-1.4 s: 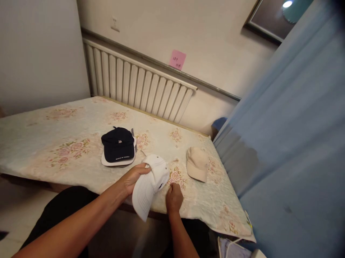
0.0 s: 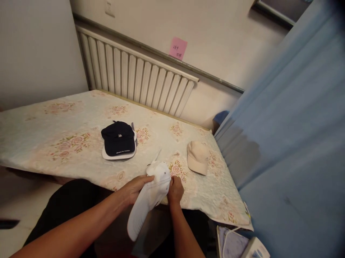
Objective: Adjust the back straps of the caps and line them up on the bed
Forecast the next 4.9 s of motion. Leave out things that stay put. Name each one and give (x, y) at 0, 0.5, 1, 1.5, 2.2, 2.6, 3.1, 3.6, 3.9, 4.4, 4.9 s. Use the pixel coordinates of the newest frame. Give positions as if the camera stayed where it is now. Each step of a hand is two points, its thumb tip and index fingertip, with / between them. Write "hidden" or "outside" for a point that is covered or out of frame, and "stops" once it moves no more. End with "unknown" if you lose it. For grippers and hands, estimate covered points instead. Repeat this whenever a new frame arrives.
white baseball cap: (153, 192) (149, 195) (148, 213) (149, 205) (144, 202) (142, 200) (143, 201) (129, 205) (129, 203) (148, 172) (157, 170)
left hand: (158, 178)/(162, 180) (156, 189)/(161, 182) (147, 204)/(155, 202) (142, 181)/(143, 185) (155, 184)/(148, 185) (150, 184)/(145, 186) (143, 186)/(141, 185) (137, 179)/(138, 186) (146, 176)/(146, 183) (140, 150)/(146, 147) (142, 170)/(147, 161)
right hand: (174, 180)/(170, 180) (176, 170)/(174, 168) (152, 180)/(150, 186) (164, 185)/(164, 187) (159, 183)/(160, 184) (158, 194)/(157, 186) (159, 191)/(159, 187) (148, 206)/(146, 203) (146, 198)/(142, 200) (168, 159)/(166, 158) (169, 155)/(171, 155)

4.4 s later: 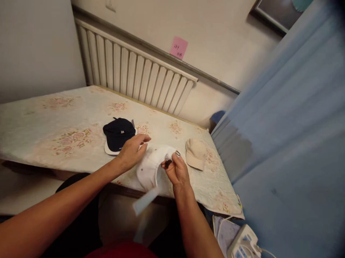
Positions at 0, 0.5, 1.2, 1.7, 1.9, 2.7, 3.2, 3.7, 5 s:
white baseball cap: (154, 165) (161, 163) (161, 163) (164, 157) (165, 156) (163, 156) (163, 157) (159, 163) (148, 161)
left hand: (146, 144)/(151, 141) (147, 163)/(151, 155) (155, 164)/(153, 165) (159, 162)/(157, 162) (159, 165)/(159, 162) (158, 162)/(156, 163) (158, 159)/(154, 163) (152, 154)/(152, 157) (146, 150)/(145, 154)
right hand: (172, 153)/(169, 153) (172, 150)/(173, 150) (166, 151)/(169, 150) (164, 153)/(166, 152) (165, 154)/(165, 152) (161, 156)/(163, 155) (160, 157)/(164, 158) (166, 150)/(170, 153) (156, 145)/(158, 149)

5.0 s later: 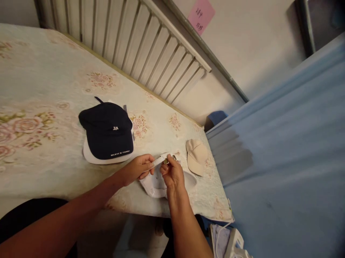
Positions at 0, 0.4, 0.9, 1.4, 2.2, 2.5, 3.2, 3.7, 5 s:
white baseball cap: (159, 179) (158, 181) (158, 181) (157, 182) (157, 181) (157, 182) (157, 182) (155, 183) (155, 185)
right hand: (168, 155)/(170, 160) (169, 159)/(173, 161) (168, 160)/(173, 163) (167, 161)/(173, 163) (167, 161)/(173, 164) (167, 161)/(172, 164) (163, 163)/(170, 166) (160, 165)/(167, 167) (161, 166)/(162, 169)

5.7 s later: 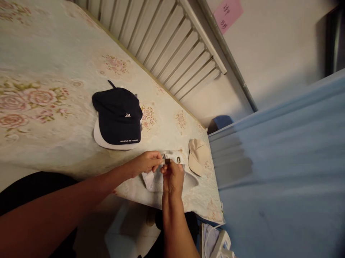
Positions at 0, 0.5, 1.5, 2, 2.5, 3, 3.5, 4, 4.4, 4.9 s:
white baseball cap: (160, 177) (158, 177) (160, 176) (160, 176) (159, 177) (160, 176) (163, 172) stops
left hand: (163, 161)/(160, 164) (164, 161)/(160, 164) (160, 161)/(158, 164) (161, 162)/(159, 166) (162, 164)/(157, 167) (161, 160)/(157, 163) (152, 167)/(151, 152) (150, 164)/(154, 147) (157, 160)/(162, 155) (156, 163)/(158, 162)
right hand: (170, 159)/(170, 163) (168, 160)/(167, 164) (170, 159)/(171, 162) (169, 161)/(172, 163) (166, 163)/(170, 167) (168, 161)/(172, 165) (173, 158)/(176, 156) (174, 155)/(177, 151) (175, 154)/(178, 150) (176, 153)/(178, 150)

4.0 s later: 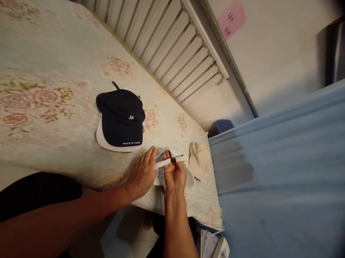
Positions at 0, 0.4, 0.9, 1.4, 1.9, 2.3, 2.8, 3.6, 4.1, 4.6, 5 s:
left hand: (152, 167)/(156, 150) (160, 163)/(164, 159) (158, 166)/(160, 166) (158, 161)/(163, 162) (159, 163)/(163, 161) (160, 162)/(163, 161) (161, 158)/(160, 159) (162, 158)/(159, 162) (161, 159)/(159, 162) (159, 163)/(158, 160) (158, 159)/(160, 157)
right hand: (176, 158)/(179, 154) (177, 158)/(180, 154) (178, 157)/(180, 154) (179, 156)/(181, 154) (180, 154)/(179, 152) (177, 150)/(175, 151) (170, 153)/(169, 153) (169, 157)/(165, 157) (169, 158)/(166, 159) (165, 157)/(164, 162) (163, 158)/(161, 163)

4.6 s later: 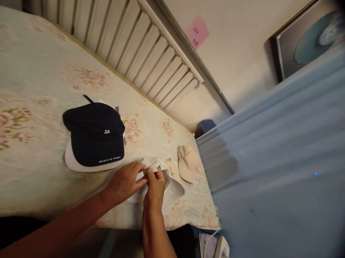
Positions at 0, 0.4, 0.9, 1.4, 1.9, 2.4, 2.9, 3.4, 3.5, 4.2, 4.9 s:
left hand: (144, 176)/(143, 173) (141, 173)/(143, 170) (144, 172)/(143, 170) (141, 174)/(142, 174) (142, 181)/(142, 179) (145, 183)/(144, 179) (148, 180)/(144, 179) (147, 179)/(141, 182) (145, 180)/(140, 183) (142, 182)/(138, 183) (143, 181)/(137, 181)
right hand: (150, 168)/(149, 174) (147, 170)/(146, 175) (155, 169)/(155, 172) (154, 173)/(153, 173) (155, 178)/(157, 178) (152, 179)/(155, 175) (150, 180)/(152, 177) (149, 181)/(152, 178) (148, 181)/(151, 178) (144, 183)/(144, 183) (144, 186)/(146, 184)

